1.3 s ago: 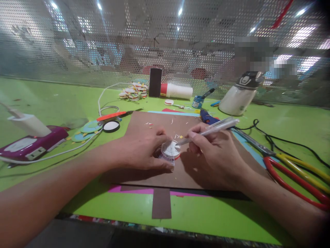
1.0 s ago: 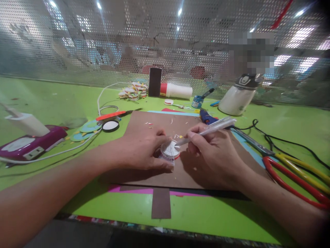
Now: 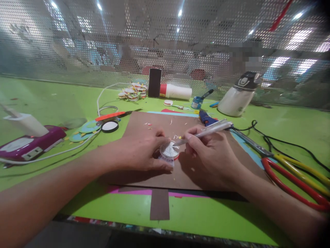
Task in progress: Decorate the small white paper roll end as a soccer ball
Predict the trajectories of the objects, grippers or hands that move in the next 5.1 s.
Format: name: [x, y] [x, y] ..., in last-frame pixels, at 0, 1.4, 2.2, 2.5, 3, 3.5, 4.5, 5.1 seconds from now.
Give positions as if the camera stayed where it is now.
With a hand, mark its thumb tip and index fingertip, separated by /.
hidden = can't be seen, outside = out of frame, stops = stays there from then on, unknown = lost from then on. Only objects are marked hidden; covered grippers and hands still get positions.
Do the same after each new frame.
right hand: [185, 134]/[190, 147] [181, 135]/[185, 146] [180, 135]/[184, 146] [180, 134]/[184, 146] [180, 135]/[185, 145] [180, 136]/[184, 146] [180, 137]/[184, 148] [183, 140]/[190, 155]

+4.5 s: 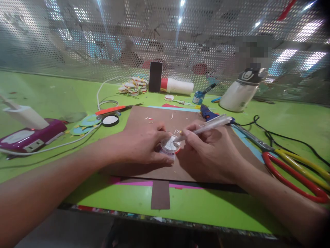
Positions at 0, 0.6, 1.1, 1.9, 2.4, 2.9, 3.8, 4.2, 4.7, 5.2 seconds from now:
clear plastic protractor: [167, 146] [167, 147] [167, 147] [165, 142] [155, 121] [159, 138] [161, 147] stops
translucent white pen: [203, 130] [203, 130] [204, 130] [228, 118] [185, 137] [182, 142] [209, 122] [205, 126] [202, 128] [199, 129]
left hand: [174, 160]/[168, 150] [174, 161]/[166, 150] [173, 160]/[166, 152] [172, 154]/[173, 127] [165, 135]/[163, 104] [168, 154]/[172, 120] [168, 160]/[162, 144] stops
right hand: [181, 130]/[185, 141] [184, 133]/[191, 148] [185, 133]/[192, 147] [200, 116]/[196, 123] [174, 149]/[168, 129] [168, 150]/[169, 134] [190, 118]/[189, 132] [182, 126]/[186, 134] [181, 129]/[183, 136] [178, 133]/[180, 138]

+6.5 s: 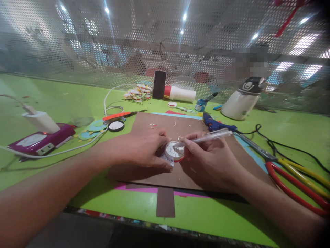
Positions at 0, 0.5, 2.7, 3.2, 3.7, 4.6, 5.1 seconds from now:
clear plastic protractor: [167, 154] [167, 154] hidden [168, 154] [167, 154] [159, 138] [160, 142]
translucent white pen: [203, 138] [203, 139] [201, 142] [202, 141] [215, 134] [194, 147] [195, 148]
right hand: [182, 139]/[182, 145] [180, 139]/[181, 147] [178, 143]/[178, 153] [180, 144]/[180, 156] [191, 133]/[191, 143] [177, 155]/[173, 146] [175, 156]/[181, 147]

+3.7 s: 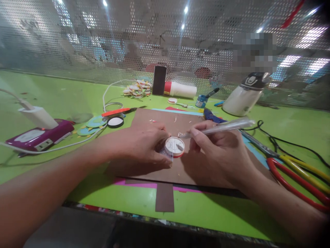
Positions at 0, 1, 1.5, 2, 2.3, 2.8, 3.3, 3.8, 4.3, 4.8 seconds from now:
clear plastic protractor: [167, 150] [158, 134] [159, 138] [162, 142] [168, 147] [169, 150] stops
translucent white pen: [216, 129] [194, 143] [195, 144] [193, 146] [195, 144] [223, 126] [223, 125] [214, 131] [211, 132] [208, 133]
left hand: [171, 162]/[167, 146] [165, 146]/[168, 118] [169, 151]/[171, 121] [174, 157]/[176, 125] [176, 163]/[174, 132] [177, 164]/[172, 143] [177, 165]/[173, 147] [175, 165]/[174, 148] stops
right hand: [191, 129]/[191, 139] [176, 151]/[173, 142] [175, 151]/[181, 143] [176, 154]/[177, 143] [181, 154]/[179, 142] [199, 120]/[193, 127] [195, 123]/[202, 140] [191, 129]/[197, 140] [193, 132]/[196, 139] [187, 130]/[192, 141]

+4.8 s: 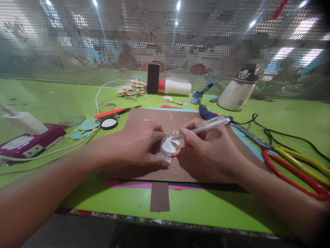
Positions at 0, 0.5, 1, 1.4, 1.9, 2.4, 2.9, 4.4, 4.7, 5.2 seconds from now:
right hand: [179, 128]/[185, 138] [179, 128]/[185, 140] [177, 128]/[182, 139] [177, 129]/[184, 142] [177, 129]/[182, 140] [177, 130]/[182, 140] [176, 131]/[181, 141] [175, 131]/[181, 143] stops

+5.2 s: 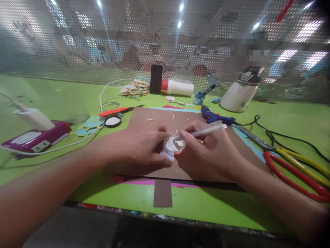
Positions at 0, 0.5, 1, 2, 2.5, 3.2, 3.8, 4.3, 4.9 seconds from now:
clear plastic protractor: [168, 148] [168, 148] [168, 148] [167, 147] [158, 136] [162, 141] [168, 147] stops
translucent white pen: [200, 133] [201, 134] [203, 133] [213, 123] [195, 134] [190, 139] [208, 122] [208, 122] [216, 118]
left hand: [172, 162]/[168, 148] [172, 162]/[167, 150] [172, 162]/[166, 150] [173, 160]/[169, 144] [167, 149]/[162, 131] [172, 157]/[169, 133] [176, 162]/[168, 146] [175, 160]/[168, 148] [176, 161]/[169, 150]
right hand: [179, 132]/[183, 144] [180, 133]/[182, 145] [181, 135]/[186, 147] [190, 121]/[192, 131] [183, 142]/[176, 128] [178, 149]/[172, 133] [190, 117]/[187, 125] [189, 117]/[187, 125] [193, 118]/[199, 139]

